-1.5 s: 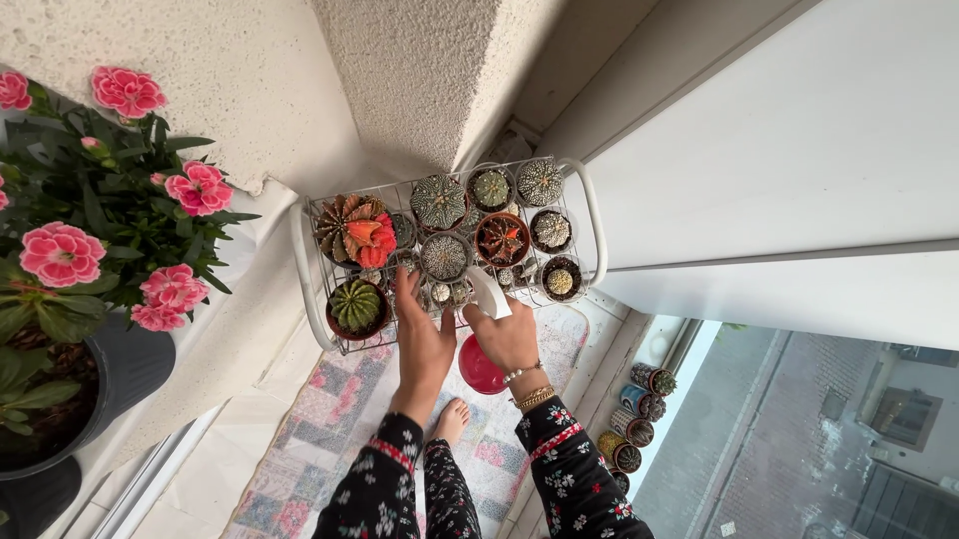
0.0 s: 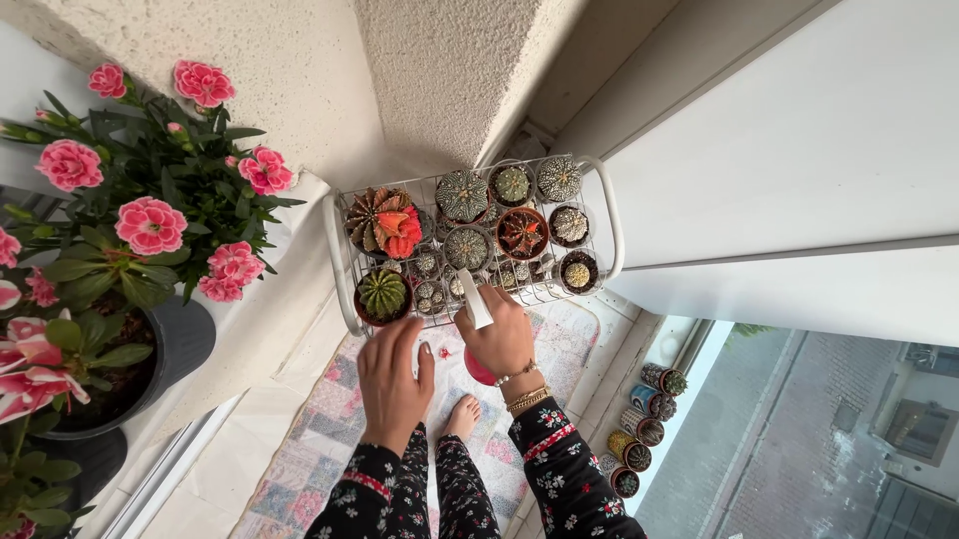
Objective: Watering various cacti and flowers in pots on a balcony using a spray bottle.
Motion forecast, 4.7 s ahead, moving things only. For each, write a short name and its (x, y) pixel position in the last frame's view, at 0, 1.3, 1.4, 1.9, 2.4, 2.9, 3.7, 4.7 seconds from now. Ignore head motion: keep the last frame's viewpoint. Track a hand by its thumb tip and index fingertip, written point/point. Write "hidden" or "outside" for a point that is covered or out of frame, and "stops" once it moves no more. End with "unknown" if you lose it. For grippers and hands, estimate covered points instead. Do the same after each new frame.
pink spray bottle with white trigger head: (482, 338) (480, 317) (478, 317) (470, 326) (461, 329) (471, 330) (485, 316) (484, 335)
left hand: (422, 348)/(411, 323) (415, 258)/(416, 186) (422, 264)/(422, 188) (385, 258)/(396, 203) (387, 246)/(401, 199) (394, 251)/(408, 208) (395, 255)/(407, 218) (412, 261)/(420, 232)
right hand: (461, 312)/(474, 304) (463, 289)/(455, 281) (462, 291)/(453, 282) (437, 293)/(442, 270) (429, 294)/(436, 274) (443, 295)/(452, 271) (460, 281)/(465, 279) (466, 302)/(472, 283)

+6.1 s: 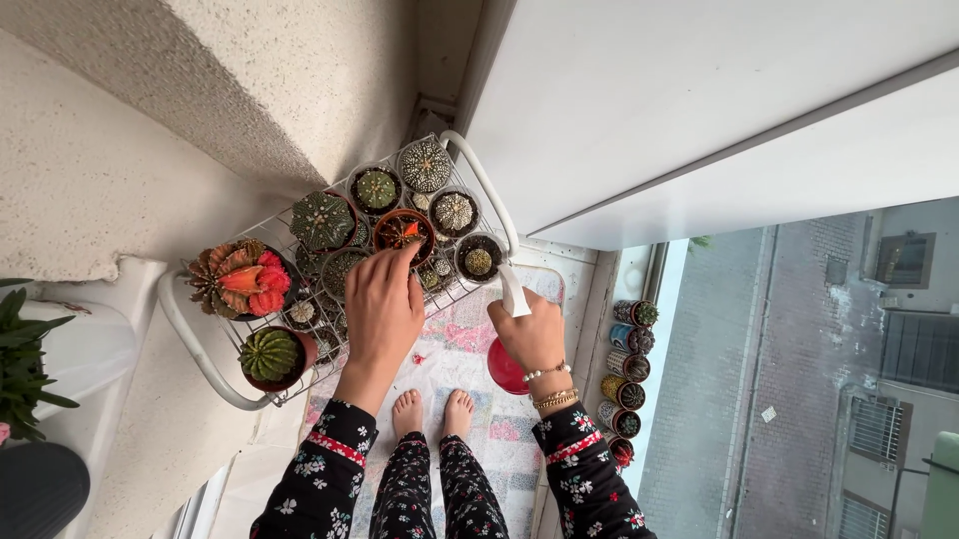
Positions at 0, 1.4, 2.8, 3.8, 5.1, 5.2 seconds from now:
pink spray bottle with white trigger head: (512, 341) (506, 296) (473, 295) (426, 264) (471, 309) (475, 298)
left hand: (411, 274)/(410, 240) (413, 275)/(407, 244) (507, 337)/(487, 248) (431, 217)/(417, 205) (490, 298)/(463, 275) (493, 293)/(459, 260)
right hand: (493, 302)/(502, 302) (488, 261)/(485, 263) (432, 324)/(477, 234) (408, 310)/(438, 260) (460, 334)/(464, 283) (460, 318)/(467, 279)

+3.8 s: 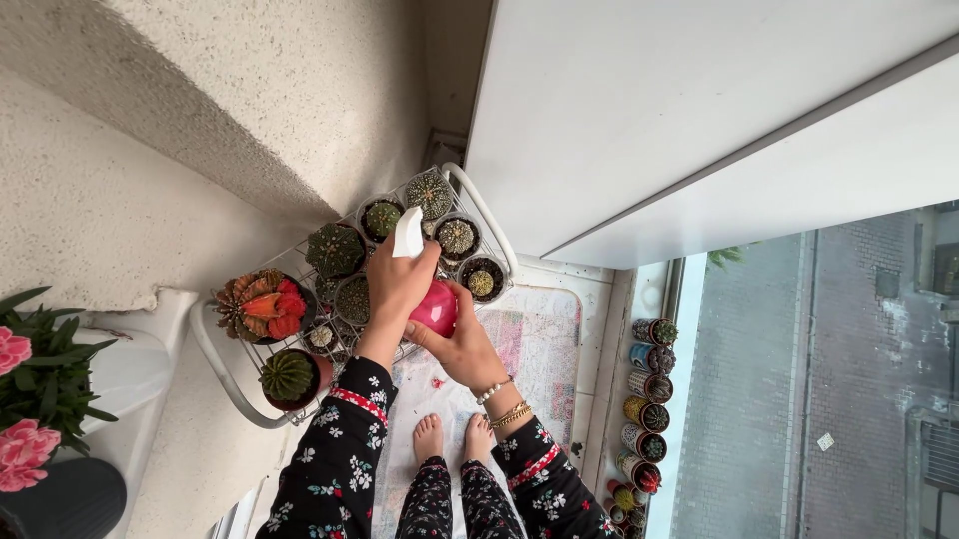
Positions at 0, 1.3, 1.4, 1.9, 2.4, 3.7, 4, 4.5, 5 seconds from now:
pink spray bottle with white trigger head: (427, 287) (473, 334) (477, 324) (498, 304) (502, 304) (499, 289) (495, 292) (486, 301) (487, 305)
left hand: (434, 243)/(420, 232) (491, 324)/(466, 301) (495, 319)/(462, 287) (510, 350)/(476, 269) (514, 341)/(491, 280) (505, 329)/(492, 270) (504, 331)/(492, 273) (508, 338)/(488, 282) (506, 338)/(483, 284)
right hand: (408, 330)/(440, 284) (461, 359)/(467, 309) (462, 343)/(470, 305) (486, 294)/(486, 271) (486, 290)/(490, 287) (483, 273)/(492, 272) (473, 277)/(482, 267) (467, 292)/(466, 276) (459, 294)/(470, 285)

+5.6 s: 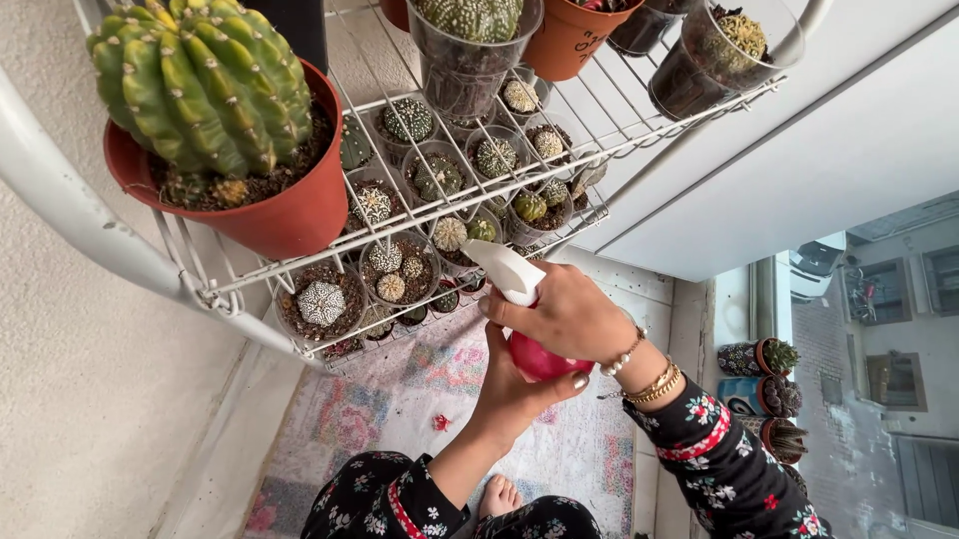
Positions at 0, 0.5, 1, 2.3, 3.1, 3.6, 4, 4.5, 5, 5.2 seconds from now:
pink spray bottle with white trigger head: (539, 326) (549, 291) (552, 297) (550, 295) (509, 314) (515, 309) (505, 313) (493, 308) (504, 302) (496, 321)
left hand: (580, 380)/(518, 297) (589, 350)/(520, 264) (585, 359)/(521, 278) (589, 352)/(523, 272) (571, 349)/(498, 289) (574, 351)/(498, 286) (566, 346)/(488, 291) (557, 339)/(479, 285) (563, 344)/(478, 283) (568, 353)/(478, 288)
right hand: (490, 313)/(509, 301) (509, 279)/(499, 242) (514, 278)/(502, 257) (513, 272)/(502, 257) (461, 302)/(451, 293) (463, 290)/(455, 278) (454, 302)/(440, 295) (436, 283)/(438, 272) (447, 274)/(454, 263) (417, 309)/(415, 284)

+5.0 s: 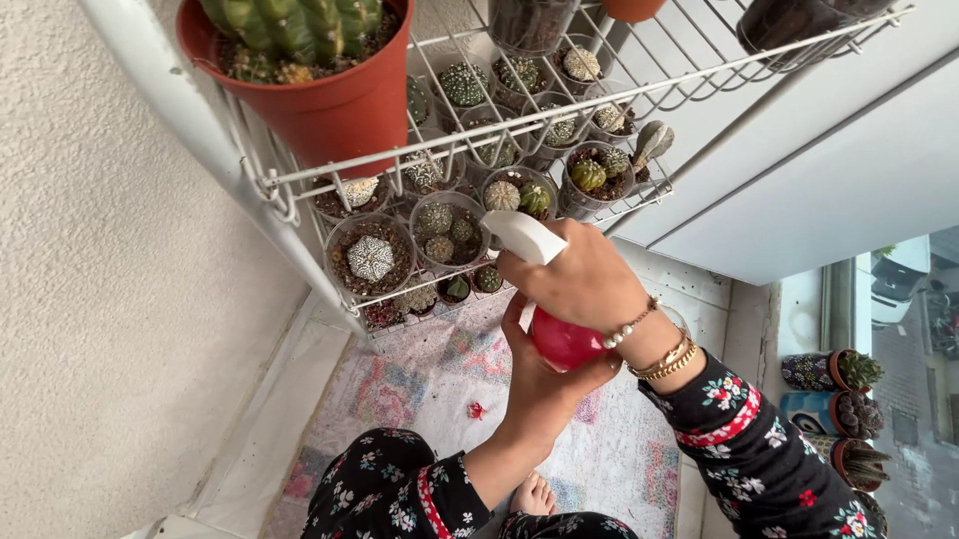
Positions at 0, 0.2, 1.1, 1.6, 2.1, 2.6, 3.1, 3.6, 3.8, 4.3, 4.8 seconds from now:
pink spray bottle with white trigger head: (556, 307) (550, 323) (543, 313) (542, 315) (534, 314) (533, 274) (526, 258) (464, 275) (466, 268) (498, 253) (505, 246)
left hand: (612, 360)/(528, 284) (618, 371)/(530, 288) (609, 369)/(529, 290) (611, 367)/(529, 283) (606, 361)/(524, 283) (596, 337)/(505, 269) (565, 326)/(512, 280) (525, 335)/(474, 289) (521, 329)/(476, 295) (543, 314)/(489, 279) (542, 310)/(488, 271)
right hand: (505, 267)/(512, 258) (477, 294)/(477, 270) (501, 294)/(478, 280) (494, 297)/(472, 282) (465, 303)/(451, 290) (456, 245)/(459, 238) (482, 209)/(451, 199) (394, 219)/(410, 207) (388, 217)/(405, 203) (443, 212)/(411, 206) (453, 199)/(422, 194)

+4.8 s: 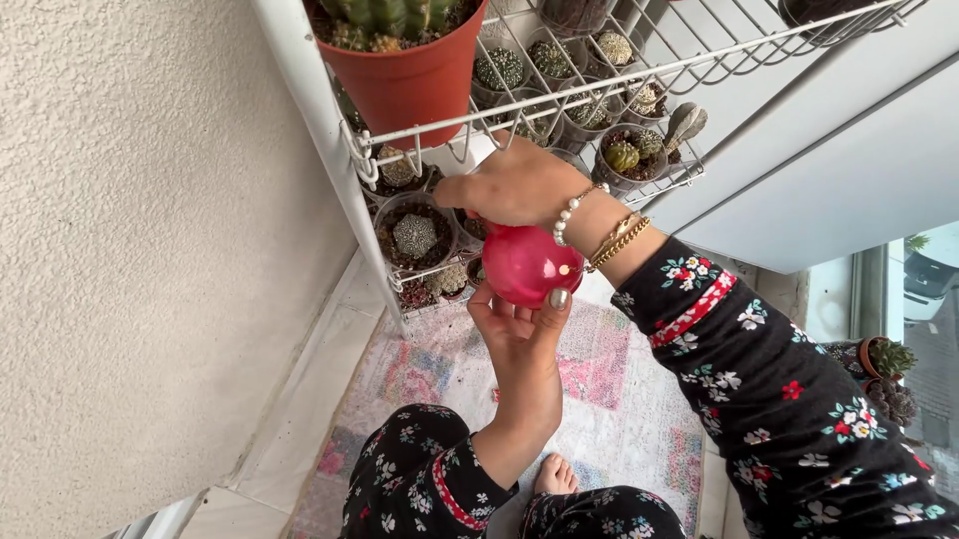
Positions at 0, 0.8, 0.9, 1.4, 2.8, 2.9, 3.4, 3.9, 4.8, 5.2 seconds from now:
pink spray bottle with white trigger head: (521, 243) (548, 240) (541, 240) (549, 239) (596, 223) (596, 224) (595, 223) (602, 225) (597, 220) (612, 226)
left hand: (558, 297)/(506, 267) (574, 298)/(527, 263) (578, 299)/(528, 268) (585, 297)/(536, 264) (618, 284)/(573, 247) (618, 283)/(574, 249) (621, 280)/(577, 245) (624, 283)/(580, 246) (612, 281)/(582, 247) (622, 279)/(587, 247)
right hand: (472, 202)/(443, 199) (514, 196)/(486, 184) (482, 191)/(470, 192) (500, 197)/(475, 195) (562, 174)/(530, 164) (558, 175)/(531, 170) (555, 177)/(523, 171) (559, 178)/(534, 174) (551, 162)/(548, 150) (572, 160)/(559, 162)

